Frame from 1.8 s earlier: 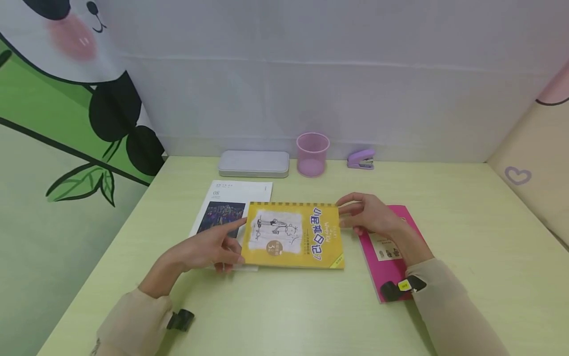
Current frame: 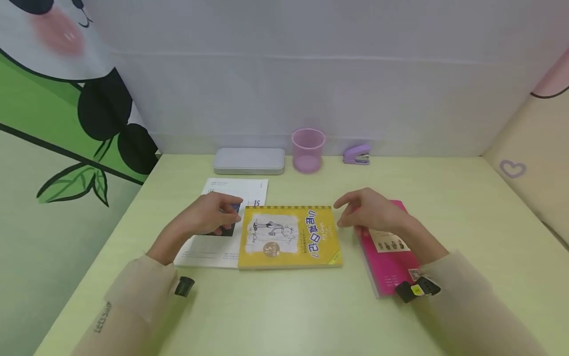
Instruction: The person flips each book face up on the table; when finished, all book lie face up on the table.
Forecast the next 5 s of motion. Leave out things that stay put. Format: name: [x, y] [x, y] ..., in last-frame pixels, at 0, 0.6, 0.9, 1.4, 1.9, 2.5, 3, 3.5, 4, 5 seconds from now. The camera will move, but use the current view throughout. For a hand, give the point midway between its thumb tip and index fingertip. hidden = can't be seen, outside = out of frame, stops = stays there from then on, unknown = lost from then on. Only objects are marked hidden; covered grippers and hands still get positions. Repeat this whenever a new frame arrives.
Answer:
left hand: [235, 210] [240, 211] [241, 212] [239, 215] [237, 221] [235, 225] [235, 235] [239, 246] [242, 251] [254, 248]
right hand: [328, 217] [334, 250] [330, 256] [332, 249] [332, 242] [334, 238] [333, 232] [330, 228] [330, 221] [328, 215]

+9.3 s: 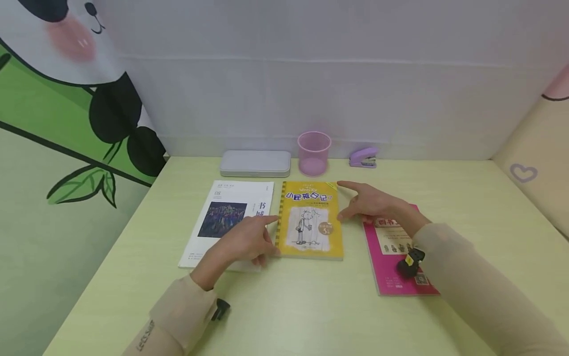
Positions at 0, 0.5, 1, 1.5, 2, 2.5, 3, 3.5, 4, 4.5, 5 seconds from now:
left hand: [272, 235] [310, 242] [339, 256] [368, 267] [373, 268] [374, 270] [372, 272] stops
right hand: [329, 199] [345, 189] [378, 197] [401, 206] [402, 208] [403, 210] [405, 211] [408, 211] [413, 206] stops

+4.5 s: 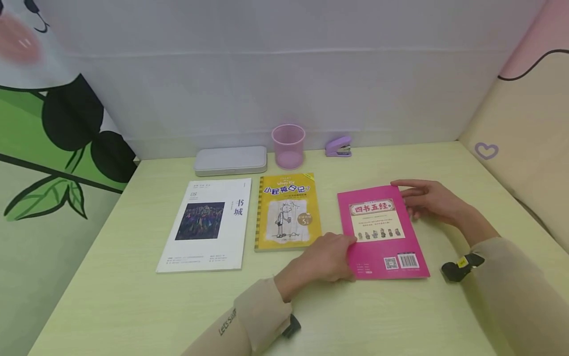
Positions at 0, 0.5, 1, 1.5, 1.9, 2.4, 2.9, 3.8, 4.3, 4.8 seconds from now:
pink book: [380, 230] [383, 228] [381, 226] [381, 223] [382, 212] [378, 204] [365, 198] [346, 216] stops
left hand: [347, 261] [349, 259] [350, 262] [349, 261] [348, 250] [341, 239] [317, 207] [300, 221] [301, 227] [300, 230]
right hand: [388, 191] [391, 190] [391, 186] [396, 182] [400, 172] [407, 167] [399, 165] [373, 188] [370, 191] [367, 194]

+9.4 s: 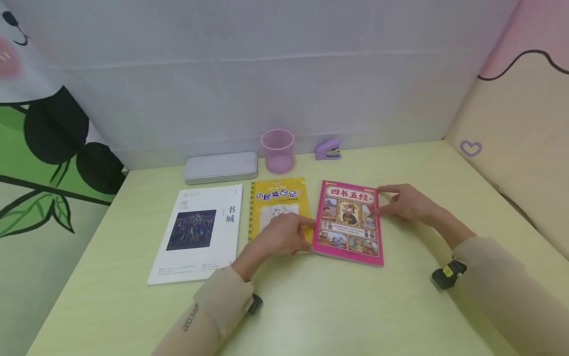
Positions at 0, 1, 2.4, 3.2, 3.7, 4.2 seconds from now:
pink book: [349, 220] [353, 215] [354, 209] stops
left hand: [308, 237] [317, 233] [324, 230] stops

